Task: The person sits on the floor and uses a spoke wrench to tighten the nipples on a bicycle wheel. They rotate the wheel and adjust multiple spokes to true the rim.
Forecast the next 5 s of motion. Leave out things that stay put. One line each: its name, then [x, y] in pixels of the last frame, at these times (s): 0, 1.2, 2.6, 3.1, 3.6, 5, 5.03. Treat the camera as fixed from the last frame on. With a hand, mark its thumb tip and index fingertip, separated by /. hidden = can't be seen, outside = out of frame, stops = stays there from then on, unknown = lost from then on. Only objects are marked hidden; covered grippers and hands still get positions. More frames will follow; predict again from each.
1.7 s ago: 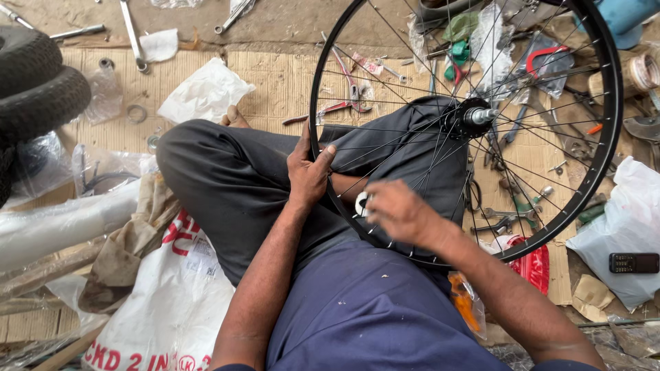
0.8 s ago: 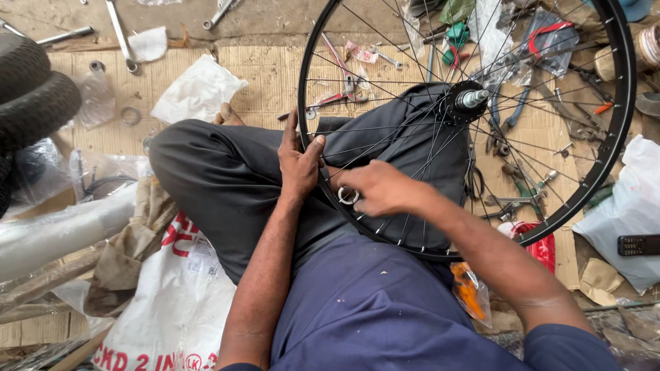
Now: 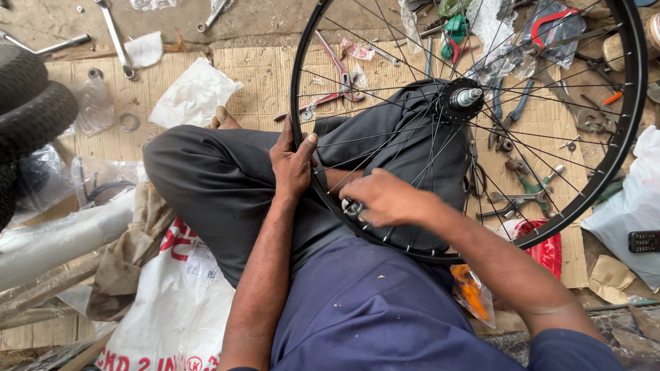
round silver spoke wrench: [353, 206] [355, 195] hidden [348, 201] [353, 203] [314, 224] [314, 225]
right hand: [364, 217]/[346, 200] [355, 211]/[360, 196] [353, 211]/[344, 205] [362, 201]/[346, 194] [364, 216]/[348, 194] [322, 233]/[321, 222] [323, 231]/[321, 223]

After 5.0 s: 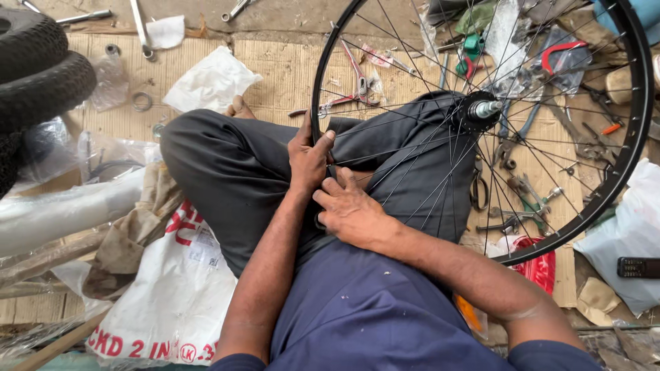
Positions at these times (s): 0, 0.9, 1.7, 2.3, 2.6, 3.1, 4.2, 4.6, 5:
round silver spoke wrench: [320, 222] [366, 210] [357, 202] [359, 203] [360, 204] [363, 206] [353, 189] [358, 203] [358, 203]
right hand: [328, 229]/[327, 221] [384, 204]/[366, 202] [364, 204]/[356, 196] [368, 208]/[360, 197] [369, 217]/[362, 201] [373, 215]/[361, 199] [354, 190]/[351, 185] [366, 203]/[362, 193] [369, 216]/[361, 201]

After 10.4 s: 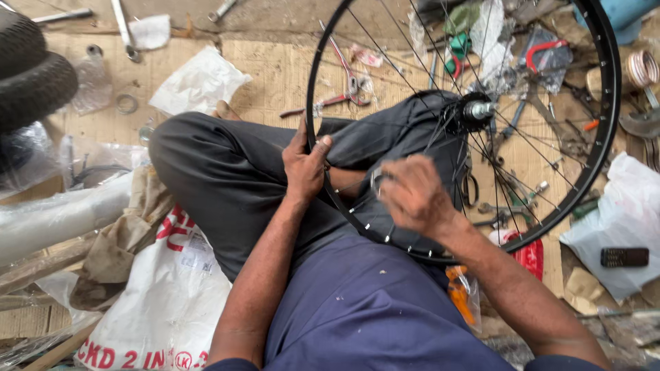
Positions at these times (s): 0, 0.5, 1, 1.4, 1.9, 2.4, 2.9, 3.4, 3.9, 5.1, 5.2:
round silver spoke wrench: [378, 181] [355, 205] [355, 206] [360, 207] [358, 206] [358, 203] [356, 203] [353, 203] [378, 194] [384, 180] [377, 188]
right hand: [381, 191]/[385, 188] [363, 216]/[359, 210] [363, 219]/[360, 207] [373, 212]/[359, 200] [370, 218]/[368, 209] [370, 219]/[365, 214] [370, 218]/[368, 214] [359, 215]/[362, 209] [383, 206]/[379, 195] [387, 196]/[389, 185] [378, 203]/[381, 191]

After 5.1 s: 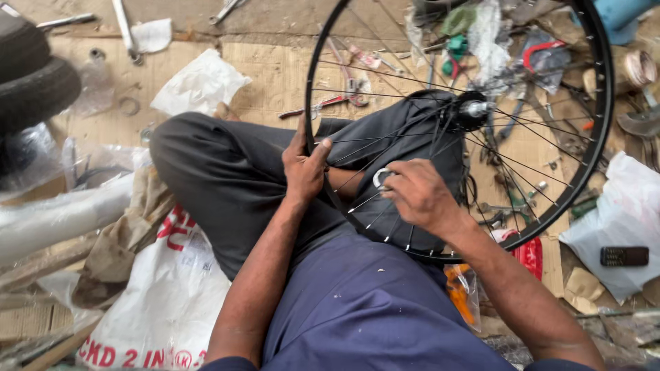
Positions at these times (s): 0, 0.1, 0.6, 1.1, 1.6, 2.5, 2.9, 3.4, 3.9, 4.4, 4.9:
round silver spoke wrench: [383, 179] [376, 187] [368, 203] [363, 206] [358, 186] [347, 200] stops
left hand: [328, 142]/[306, 111] [326, 140]/[305, 110] [336, 147]/[311, 115] [335, 147]/[311, 116] [333, 145]/[306, 110] [321, 130]/[301, 101] stops
right hand: [386, 195]/[387, 184] [377, 202]/[379, 190] [367, 216]/[375, 203] [366, 212]/[371, 206] [366, 188]/[358, 182] [357, 217]/[351, 201] [361, 218]/[354, 207] [359, 217]/[358, 208] [358, 218]/[356, 206] [359, 206]/[359, 197] [356, 194]/[350, 188]

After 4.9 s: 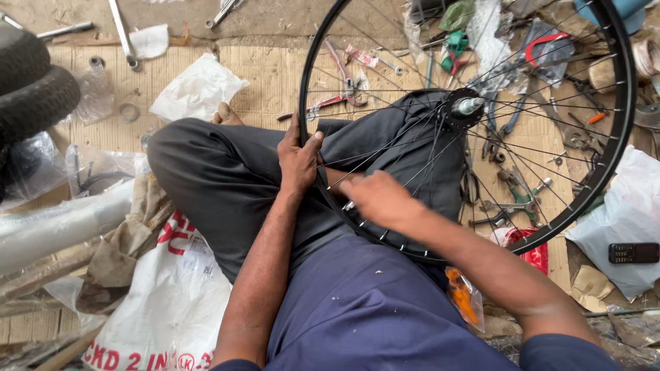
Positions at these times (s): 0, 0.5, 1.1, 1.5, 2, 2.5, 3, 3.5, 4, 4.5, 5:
round silver spoke wrench: [350, 206] [351, 205] [350, 202] [361, 189] [356, 197] [355, 199] [353, 194] [344, 197] [344, 202] stops
right hand: [357, 197]/[351, 191] [362, 204]/[358, 200] [359, 217]/[359, 206] [360, 203]/[367, 190] [355, 212]/[361, 196] [355, 207]/[364, 198] [355, 205]/[356, 196] [350, 199]/[342, 192] [356, 208]/[339, 193] [355, 218]/[342, 194] [350, 194]/[345, 192]

